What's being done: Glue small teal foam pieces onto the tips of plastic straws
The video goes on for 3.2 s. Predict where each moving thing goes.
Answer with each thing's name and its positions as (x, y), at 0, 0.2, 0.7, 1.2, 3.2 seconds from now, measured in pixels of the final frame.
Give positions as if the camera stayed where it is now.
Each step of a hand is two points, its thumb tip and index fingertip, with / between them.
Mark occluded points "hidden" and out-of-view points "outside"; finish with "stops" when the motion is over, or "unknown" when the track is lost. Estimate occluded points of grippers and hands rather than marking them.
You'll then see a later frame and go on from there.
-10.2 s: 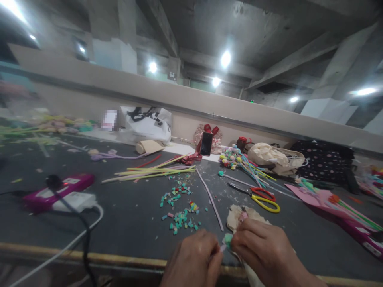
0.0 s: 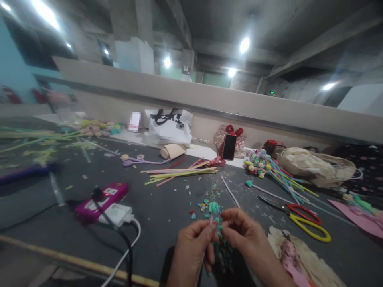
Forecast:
lilac straw with teal foam tip: (211, 221) (213, 222) (214, 218) (219, 228) hidden
pink hot glue gun: (294, 267) (294, 267) (294, 267) (294, 267) (302, 286)
left hand: (216, 222)/(219, 237) (218, 225)/(219, 239) (218, 220)/(220, 238) (226, 236)/(222, 252) unknown
right hand: (221, 229)/(221, 221) (221, 230)/(220, 223) (230, 230)/(226, 228) (228, 239)/(230, 250) outside/(303, 275)

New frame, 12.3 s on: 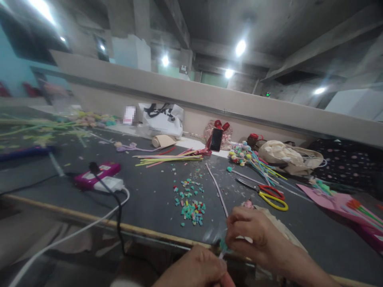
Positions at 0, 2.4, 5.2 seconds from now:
lilac straw with teal foam tip: (221, 255) hidden (223, 224)

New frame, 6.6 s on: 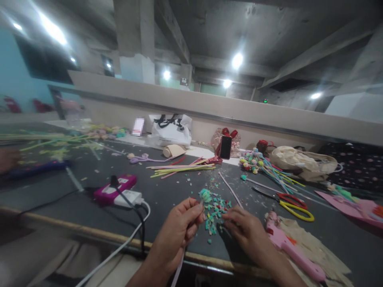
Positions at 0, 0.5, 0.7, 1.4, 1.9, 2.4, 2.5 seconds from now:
lilac straw with teal foam tip: (201, 206) (205, 204) (201, 205) (204, 195) (207, 197) stops
left hand: (204, 205)/(202, 216) (206, 204)/(205, 218) (204, 205)/(202, 218) (209, 195)/(206, 204) (211, 196)/(209, 199) stops
right hand: (228, 223)/(220, 221) (221, 213)/(216, 216) (216, 213)/(213, 218) (219, 199)/(217, 195) (217, 200)/(214, 197) (214, 202)/(213, 195) (214, 201)/(213, 194)

